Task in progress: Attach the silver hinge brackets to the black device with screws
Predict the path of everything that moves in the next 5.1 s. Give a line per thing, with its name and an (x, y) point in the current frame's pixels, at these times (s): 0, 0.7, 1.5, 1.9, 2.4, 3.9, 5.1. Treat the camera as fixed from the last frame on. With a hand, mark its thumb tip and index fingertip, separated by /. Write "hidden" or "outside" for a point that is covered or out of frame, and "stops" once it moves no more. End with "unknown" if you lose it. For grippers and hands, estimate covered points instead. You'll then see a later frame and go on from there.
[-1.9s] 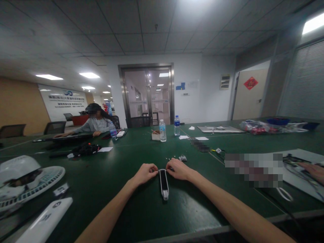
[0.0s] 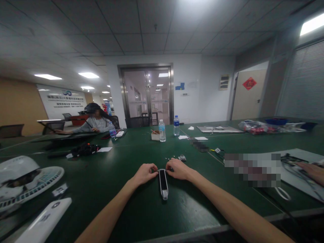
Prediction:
right hand: (167, 171)/(168, 171) (167, 171)/(167, 171) (167, 171)/(168, 172) (168, 169)/(168, 169) (179, 158)/(178, 159) (173, 167)/(175, 167) (168, 171)/(168, 169)

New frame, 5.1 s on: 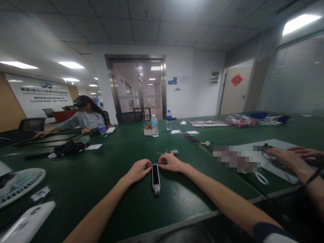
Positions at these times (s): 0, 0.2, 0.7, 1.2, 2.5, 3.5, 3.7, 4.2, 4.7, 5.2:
right hand: (160, 166)/(160, 164) (159, 165)/(160, 164) (166, 155)/(164, 150) (167, 156)/(167, 157) (165, 161)/(167, 162) (165, 159)/(165, 161) (167, 160)/(165, 162) (171, 163)/(170, 163) (164, 163)/(164, 163) (164, 165)/(163, 164)

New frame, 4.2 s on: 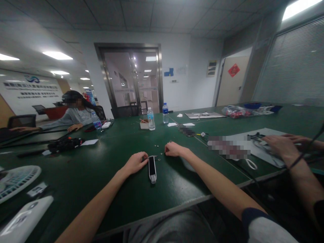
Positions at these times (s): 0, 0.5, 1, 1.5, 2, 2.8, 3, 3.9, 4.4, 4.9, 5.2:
right hand: (167, 155)/(167, 155) (161, 155)/(160, 155) (160, 156)/(159, 156) (159, 158)/(158, 156) (157, 159)/(158, 157) (156, 158)/(157, 157) (157, 159)/(157, 158) (159, 144)/(159, 143) (156, 147)/(155, 146) (155, 149)/(155, 149) (160, 156)/(160, 157)

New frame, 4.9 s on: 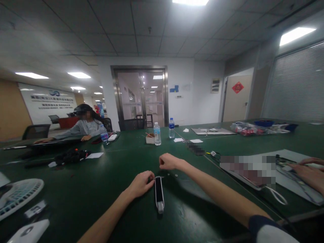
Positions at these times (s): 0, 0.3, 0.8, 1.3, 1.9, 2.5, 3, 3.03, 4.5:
silver hinge bracket: (178, 163) (178, 163) (178, 163) (178, 163) (178, 163) (177, 162) (171, 162) (168, 162) (150, 179)
right hand: (162, 168)/(162, 167) (167, 176)/(167, 177) (167, 179)/(166, 179) (165, 179)/(165, 177) (177, 165)/(177, 162) (177, 165)/(177, 163) (172, 166)/(168, 157) (170, 168)/(166, 158) (165, 179)/(166, 180)

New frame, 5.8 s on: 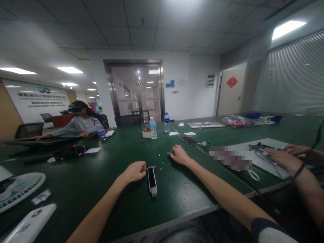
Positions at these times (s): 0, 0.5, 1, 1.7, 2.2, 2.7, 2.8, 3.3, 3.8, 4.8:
silver hinge bracket: (170, 155) (160, 164) (159, 165) (157, 164) (157, 164) (157, 164) (157, 164) (157, 163) (156, 161) (155, 164)
right hand: (171, 154)/(172, 154) (160, 169)/(161, 167) (158, 170)/(159, 169) (162, 170)/(153, 167) (162, 168)/(152, 157) (161, 168)/(152, 158) (160, 168)/(152, 157) (159, 168)/(153, 158) (160, 166)/(153, 157) (166, 159)/(161, 154)

